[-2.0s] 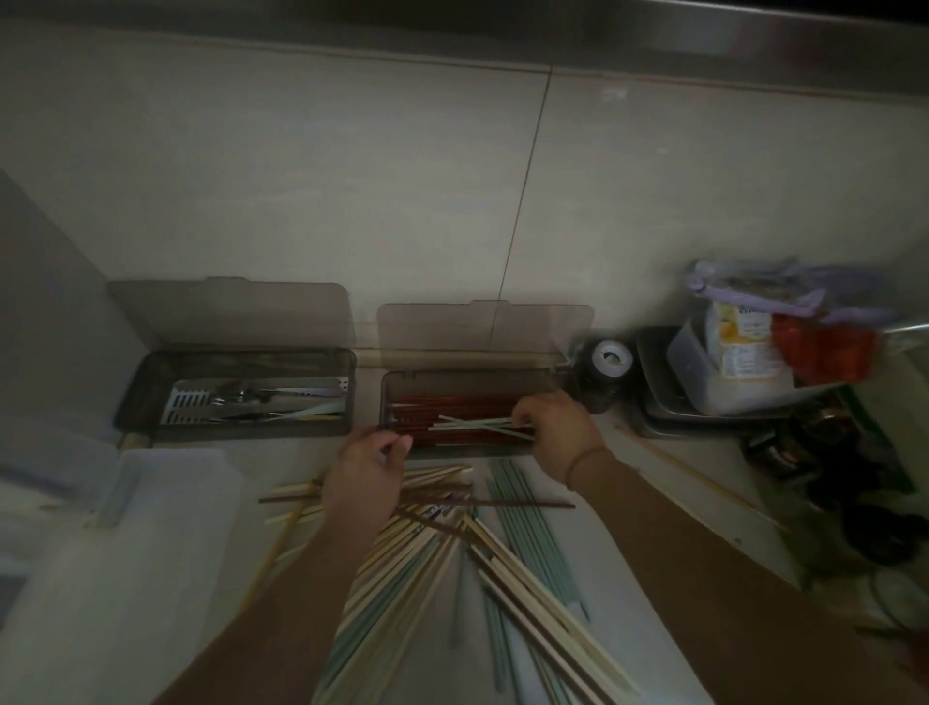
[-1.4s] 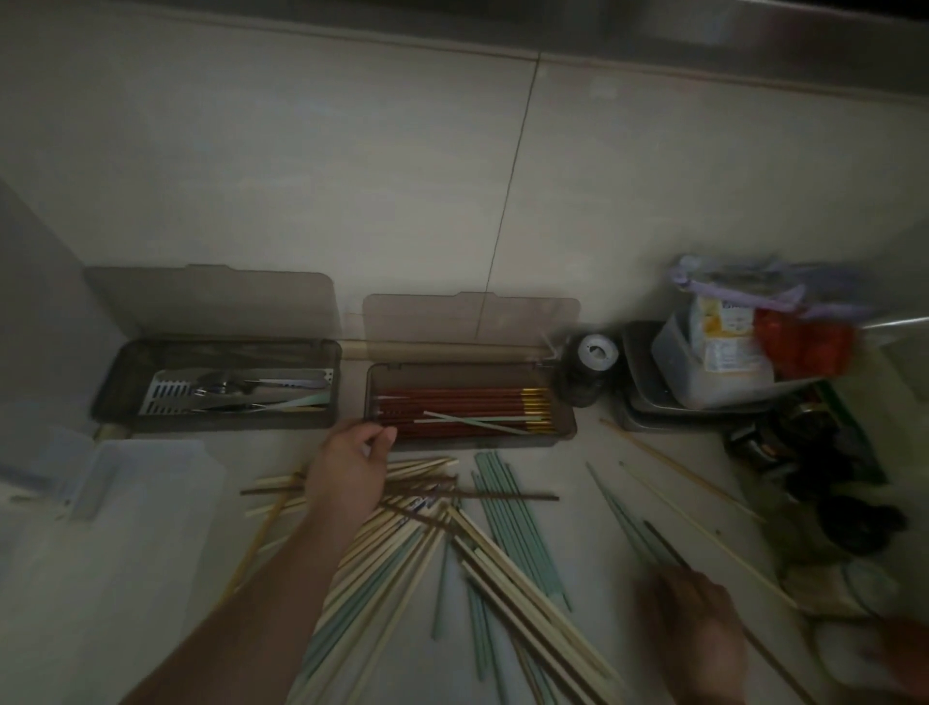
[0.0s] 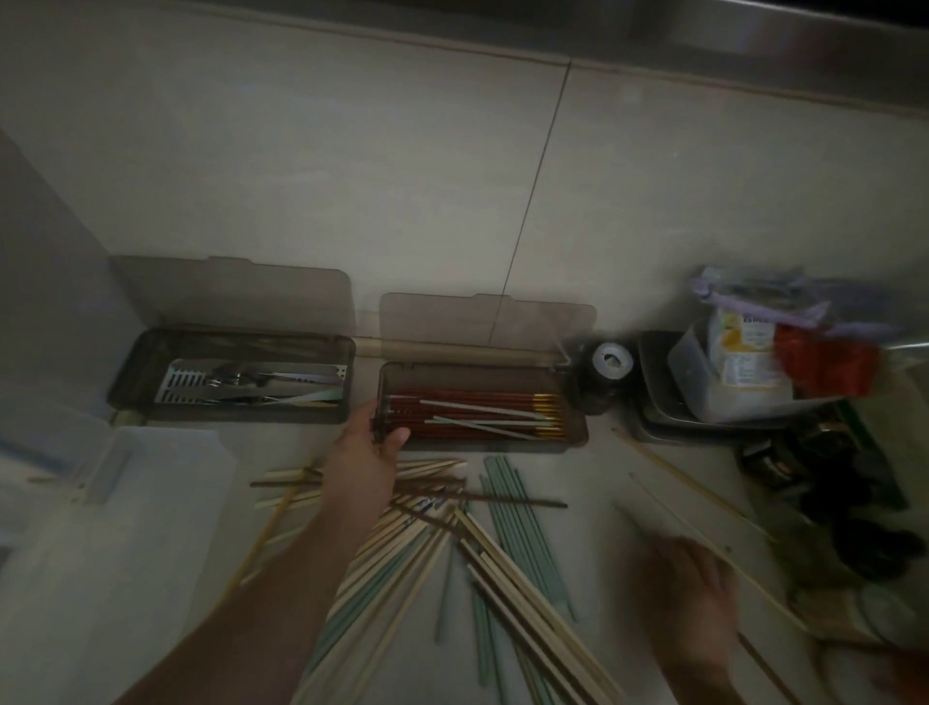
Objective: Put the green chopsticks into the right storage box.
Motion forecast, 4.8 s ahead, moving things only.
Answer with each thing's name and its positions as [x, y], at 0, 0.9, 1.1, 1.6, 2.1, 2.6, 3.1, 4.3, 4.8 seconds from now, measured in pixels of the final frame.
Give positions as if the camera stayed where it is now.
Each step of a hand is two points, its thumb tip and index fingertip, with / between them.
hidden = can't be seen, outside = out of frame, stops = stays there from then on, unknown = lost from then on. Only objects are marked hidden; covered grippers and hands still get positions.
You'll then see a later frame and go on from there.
green chopstick: [643, 535] [643, 495] [513, 390] [491, 416] [491, 416] hidden hidden hidden hidden
green chopstick: hidden hidden hidden hidden [661, 572] [583, 437] [489, 413] [500, 422] hidden
green chopstick: hidden hidden hidden hidden hidden hidden hidden [661, 572] [491, 421]
right hand: [656, 569]/[659, 562] [637, 510]/[636, 509] [561, 434]/[546, 411] [623, 466]/[617, 461] [693, 630]/[700, 629] [628, 484]/[610, 471] [542, 419]/[534, 407] [741, 566]/[718, 548] [509, 430]/[491, 412]

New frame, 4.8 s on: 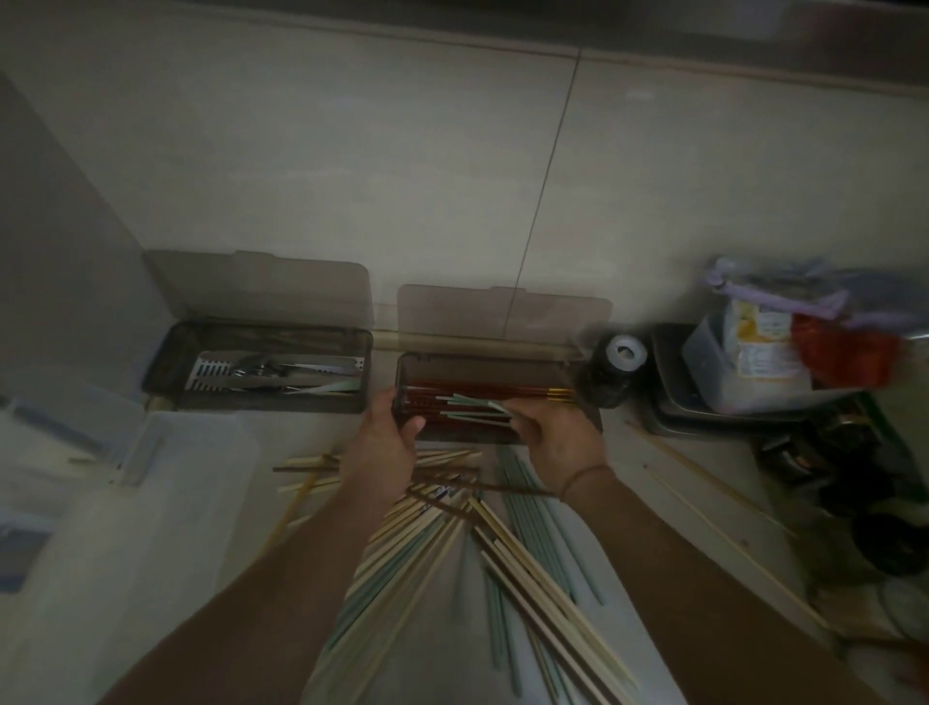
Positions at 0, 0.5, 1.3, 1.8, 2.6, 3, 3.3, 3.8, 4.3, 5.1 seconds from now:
green chopstick: [502, 410] [476, 401] [504, 407] hidden hidden hidden hidden hidden hidden hidden
green chopstick: [569, 544] [569, 544] [536, 452] [518, 403] [508, 410] hidden hidden hidden hidden hidden
green chopstick: hidden hidden hidden hidden [520, 492] [559, 529] [606, 550] [531, 412] [502, 396] [502, 396]
green chopstick: hidden hidden hidden hidden hidden hidden [574, 560] [574, 560] [574, 560] [627, 526]
right hand: [520, 417]/[503, 400] [504, 419]/[476, 399] [628, 585]/[628, 592] [571, 430]/[555, 418] [550, 520]/[545, 513] [601, 567]/[599, 559] [646, 578]/[645, 573] [600, 457]/[572, 434] [581, 458]/[577, 453] [668, 555]/[664, 542]

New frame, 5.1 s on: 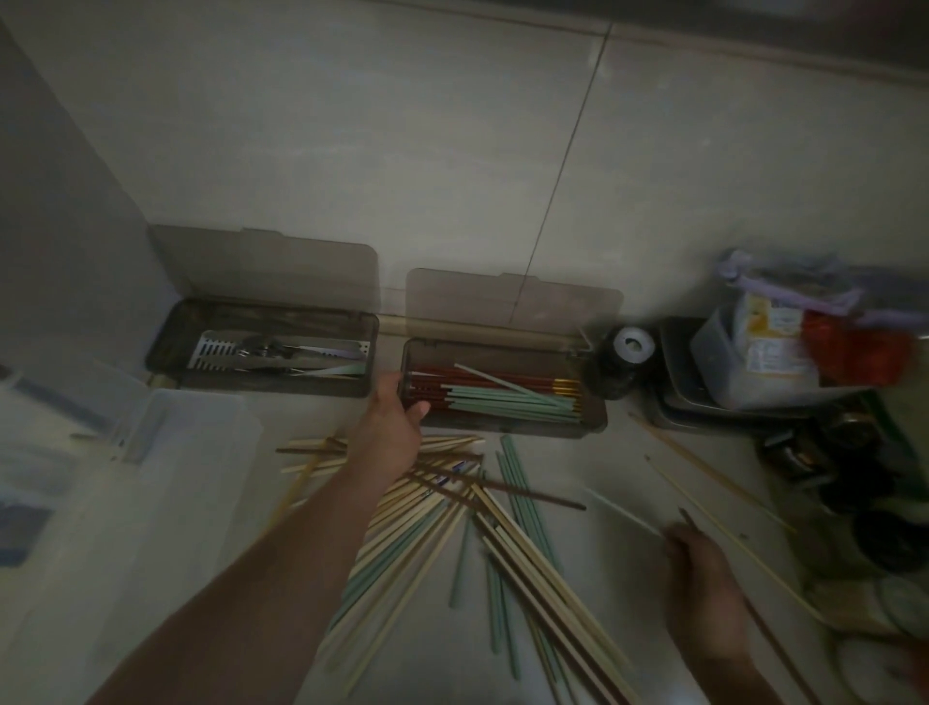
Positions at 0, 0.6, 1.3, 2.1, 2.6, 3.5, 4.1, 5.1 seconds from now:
green chopstick: [633, 517] [514, 404] hidden hidden hidden hidden hidden hidden
green chopstick: hidden hidden [536, 507] [601, 469] [521, 405] hidden hidden hidden
green chopstick: hidden hidden hidden hidden hidden [553, 476] [537, 401] hidden
right hand: [671, 547]/[667, 535] [568, 410]/[558, 396] [564, 546]/[571, 551] [643, 481]/[633, 480] [575, 416]/[564, 407] [611, 523]/[605, 519] [597, 411]/[584, 411] [571, 638]/[585, 590]

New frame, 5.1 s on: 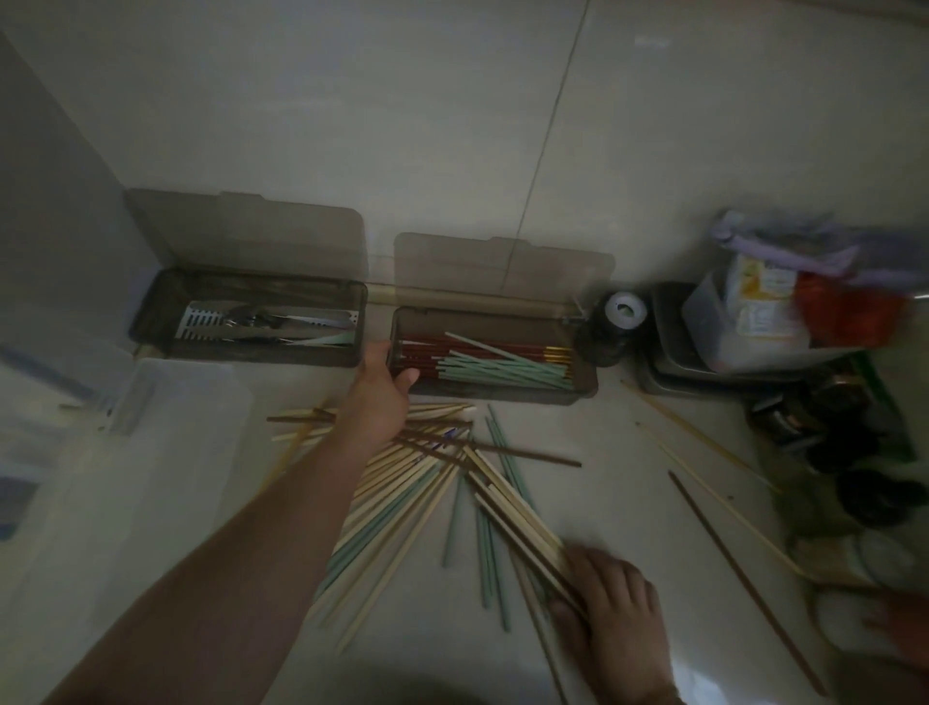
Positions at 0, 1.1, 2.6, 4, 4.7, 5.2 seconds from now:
bunch of wooden chopsticks: [533, 541] [588, 480] stops
green chopstick: hidden [532, 478] [583, 366] [512, 370] hidden hidden
green chopstick: hidden hidden [538, 496] [541, 491] [504, 369] [506, 370]
green chopstick: hidden hidden [528, 495] [528, 495] [528, 495] [512, 467]
right hand: [559, 594]/[573, 550] [553, 534]/[566, 541] [658, 394]/[647, 399] [560, 522]/[563, 523] [567, 381]/[548, 376] [531, 501]/[536, 503]

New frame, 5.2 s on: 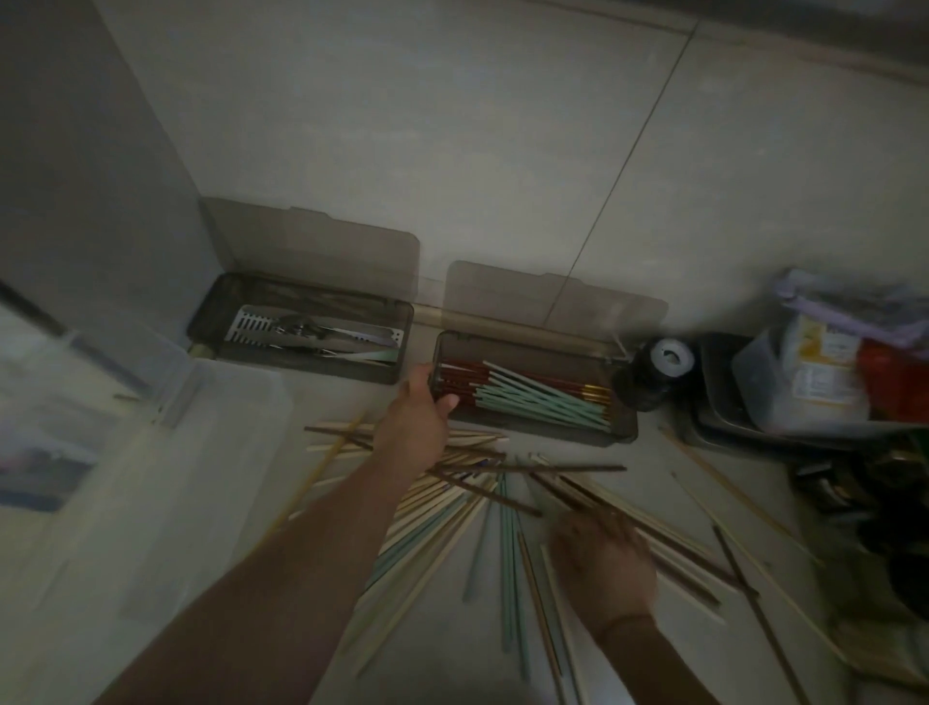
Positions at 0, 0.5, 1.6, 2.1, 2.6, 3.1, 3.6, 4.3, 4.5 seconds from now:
green chopstick: [543, 506] [621, 611] [543, 391] hidden hidden hidden hidden hidden hidden
green chopstick: [543, 613] [543, 613] [531, 574] [539, 586] [605, 468] [545, 377] hidden hidden hidden
green chopstick: hidden hidden hidden hidden [504, 582] [504, 582] [507, 572] [508, 551] [520, 612]
right hand: [560, 544]/[565, 546] [632, 586]/[630, 572] [534, 638]/[548, 644] [536, 676]/[558, 669] [679, 508]/[675, 527] [575, 500]/[572, 492] [512, 554]/[522, 558] [498, 602]/[517, 584] [523, 634]/[537, 647]

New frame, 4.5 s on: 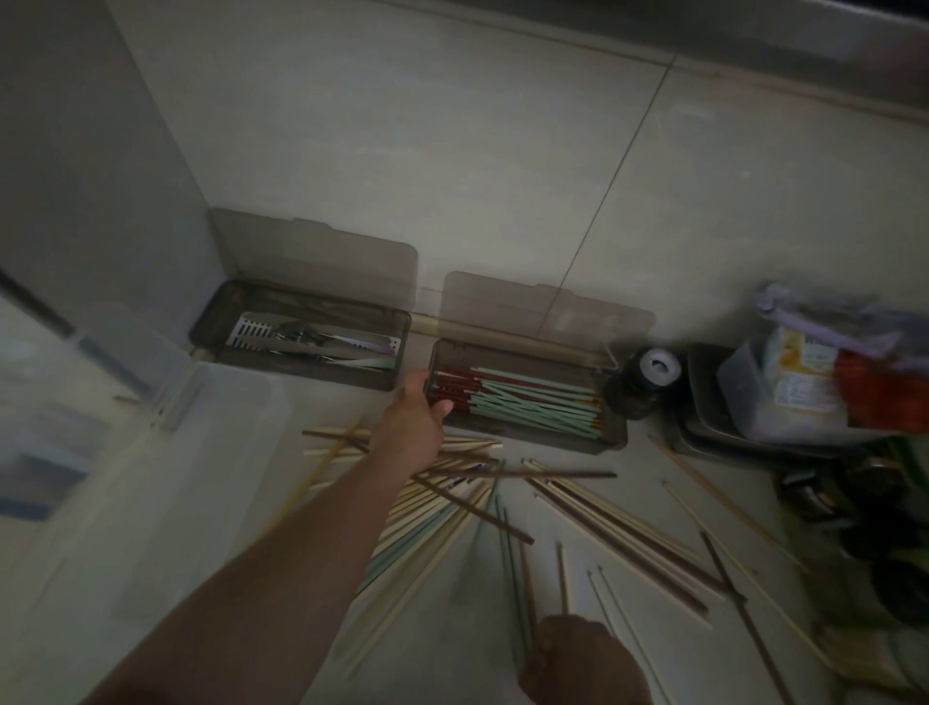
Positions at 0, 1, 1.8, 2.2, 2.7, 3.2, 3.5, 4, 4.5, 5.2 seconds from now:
green chopstick: [511, 611] [522, 405] hidden hidden hidden hidden hidden hidden hidden hidden
green chopstick: hidden [510, 588] [502, 560] [517, 605] [600, 410] [522, 405] hidden hidden hidden hidden
green chopstick: hidden [512, 607] [512, 607] [512, 607] [512, 607] [512, 607] [512, 607] [526, 594] [538, 568] [524, 403]
right hand: [514, 635]/[528, 647] [586, 448]/[557, 434] [516, 679]/[535, 656] [534, 609]/[541, 604] [608, 440]/[609, 424] [539, 434]/[545, 414] [503, 567]/[523, 557] [516, 608]/[532, 576] [544, 579]/[532, 603] [565, 422]/[552, 417]

